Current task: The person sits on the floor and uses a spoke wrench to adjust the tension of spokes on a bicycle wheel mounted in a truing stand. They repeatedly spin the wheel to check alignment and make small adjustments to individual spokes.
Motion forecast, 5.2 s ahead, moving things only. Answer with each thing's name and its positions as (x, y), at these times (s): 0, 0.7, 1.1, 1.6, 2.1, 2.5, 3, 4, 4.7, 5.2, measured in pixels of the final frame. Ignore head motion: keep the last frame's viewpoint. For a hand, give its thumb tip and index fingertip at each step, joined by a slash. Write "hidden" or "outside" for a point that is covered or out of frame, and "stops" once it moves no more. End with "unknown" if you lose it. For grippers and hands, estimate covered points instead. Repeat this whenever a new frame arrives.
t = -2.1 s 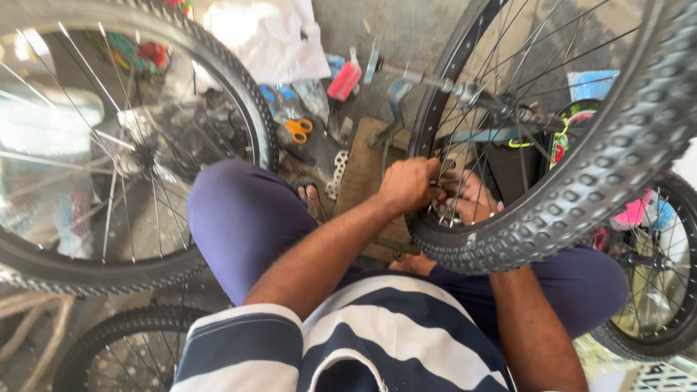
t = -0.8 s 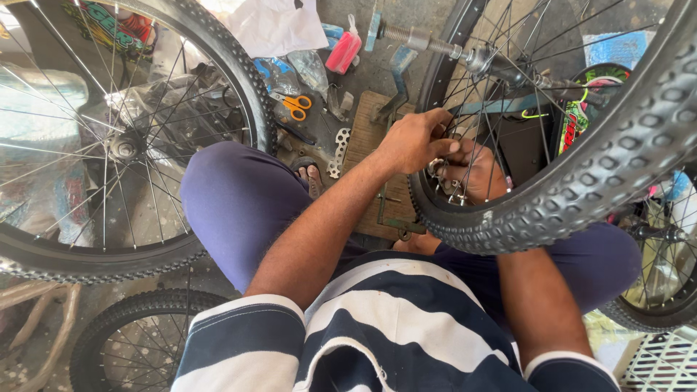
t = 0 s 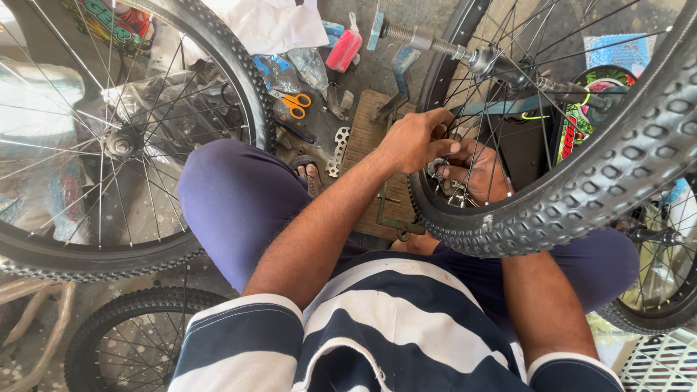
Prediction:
black bicycle wheel with knobby tire and black spokes: (514, 73) (536, 78) (521, 79) (523, 63) (508, 82) (521, 55) (510, 74) (512, 73) (510, 74) (514, 63)
round silver spoke wrench: (438, 168) (441, 161) (482, 145) (488, 164) (494, 180) hidden hidden hidden hidden hidden
left hand: (456, 146)/(449, 121) (419, 103)/(399, 85) (423, 102)/(402, 87) (421, 100)/(403, 81) (422, 100)/(403, 81) (422, 99)/(403, 81) (421, 97)/(401, 77) (422, 98)/(400, 80) stops
right hand: (441, 169)/(443, 150) (445, 159)/(447, 145) (489, 141)/(485, 142) (481, 246)/(516, 191) (477, 197)/(489, 182) (593, 208)/(598, 174) (440, 208)/(453, 178) (417, 234)/(423, 211) (415, 238)/(428, 212) (443, 268)/(466, 199)

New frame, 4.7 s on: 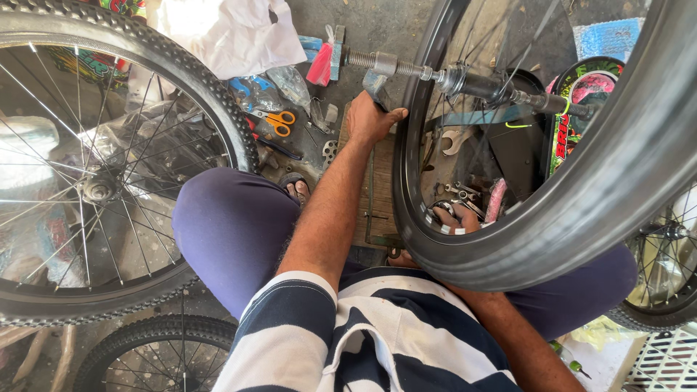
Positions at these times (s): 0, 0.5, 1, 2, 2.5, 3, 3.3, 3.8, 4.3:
left hand: (406, 114)/(382, 99) (405, 114)/(381, 99) (406, 113)/(382, 96) (404, 119)/(382, 102) (421, 167)/(414, 145) (428, 164)/(422, 151) stops
right hand: (408, 260)/(419, 232) (434, 301)/(453, 227) (402, 263)/(420, 219) (415, 257)/(421, 230) (442, 202)/(438, 188) (419, 200)/(427, 195) (409, 201)/(417, 193) (425, 190)/(428, 195) (424, 187)/(426, 196)

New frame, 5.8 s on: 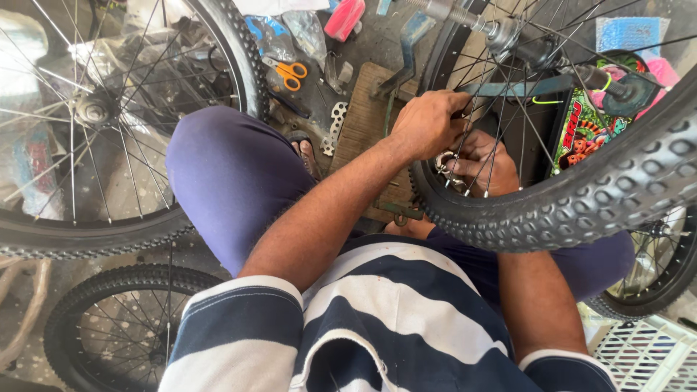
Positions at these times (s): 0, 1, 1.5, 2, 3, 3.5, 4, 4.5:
round silver spoke wrench: (446, 162) (451, 165) (449, 164) (453, 172) (474, 172) (466, 174) (480, 157) (451, 157)
left hand: (463, 125)/(461, 114) (463, 134)/(469, 123) (465, 144)/(472, 134) (466, 170)/(464, 156) (481, 186)/(465, 161) (479, 124)/(468, 93) (470, 135)/(463, 109) (470, 137)/(464, 109)
right hand: (446, 162)/(448, 143) (458, 174)/(457, 158) (447, 162)/(449, 150) (513, 169)/(463, 165) (476, 230)/(485, 188) (466, 178)/(474, 171) (479, 165)/(474, 147) (447, 172)/(451, 161)

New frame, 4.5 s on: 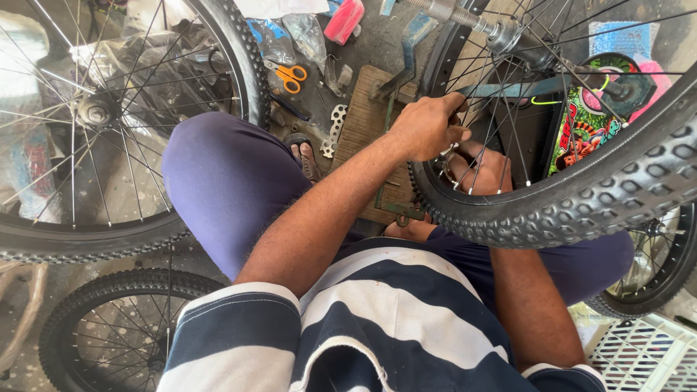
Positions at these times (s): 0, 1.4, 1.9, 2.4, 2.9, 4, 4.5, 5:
black bicycle wheel with knobby tire and black spokes: (534, 51) (528, 49) (526, 59) (520, 32) (544, 37) (534, 44) (538, 49) (538, 51)
round silver spoke wrench: (448, 156) hidden hidden hidden (225, 27) hidden (451, 145) (446, 151)
left hand: (467, 135)/(460, 107) (313, 83)/(283, 54) (273, 85)/(263, 62) (289, 111)/(292, 100) (231, 50)/(218, 36) (481, 107)/(451, 64) (465, 136)/(447, 123) (463, 136)/(451, 118)
right hand: (444, 171)/(448, 160) (431, 152)/(435, 157) (426, 163)/(421, 148) (423, 164)/(435, 137) (543, 192)/(543, 175) (616, 197)/(612, 174) (457, 137)/(454, 135) (453, 139)/(453, 138)

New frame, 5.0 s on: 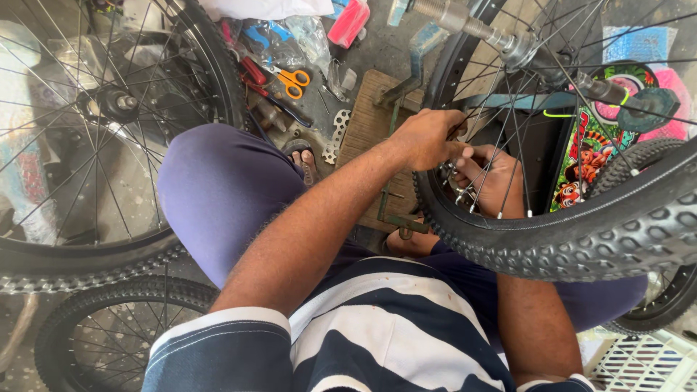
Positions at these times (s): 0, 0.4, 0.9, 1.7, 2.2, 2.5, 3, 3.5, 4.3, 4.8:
round silver spoke wrench: (451, 167) (451, 167) (451, 166) (452, 163) (453, 173) (468, 176) (450, 169) hidden hidden (451, 170)
left hand: (468, 153)/(457, 134) (472, 156)/(460, 133) (470, 156)/(455, 136) (470, 157)/(458, 134) (463, 114)/(465, 105) (473, 139)/(482, 127) (469, 149)/(474, 140) (463, 177)/(461, 152) (465, 185)/(449, 161) (416, 102)/(393, 67)
right hand: (458, 156)/(458, 154) (435, 168)/(447, 166) (458, 162)/(458, 153) (456, 165)/(456, 157) (454, 175)/(460, 155) (492, 181)/(471, 160) (454, 174)/(455, 157) (436, 225)/(444, 206) (471, 188)/(470, 166) (448, 180)/(464, 175)

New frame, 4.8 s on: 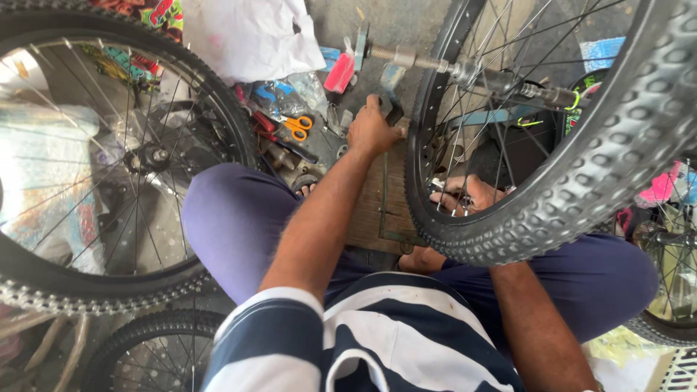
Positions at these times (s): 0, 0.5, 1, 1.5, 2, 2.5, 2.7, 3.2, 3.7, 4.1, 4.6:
round silver spoke wrench: (438, 185) (497, 173) hidden hidden hidden hidden hidden hidden hidden hidden hidden
left hand: (401, 131)/(376, 104) (414, 120)/(391, 106) stops
right hand: (436, 194)/(450, 188) (497, 194)/(499, 186) (429, 262)/(437, 241) (466, 243)/(480, 215) (431, 254)/(451, 222) (434, 245)/(439, 227) (437, 248)/(437, 231) (418, 259)/(419, 240) (420, 265)/(421, 243) (423, 288)/(440, 246) (432, 269)/(438, 248)

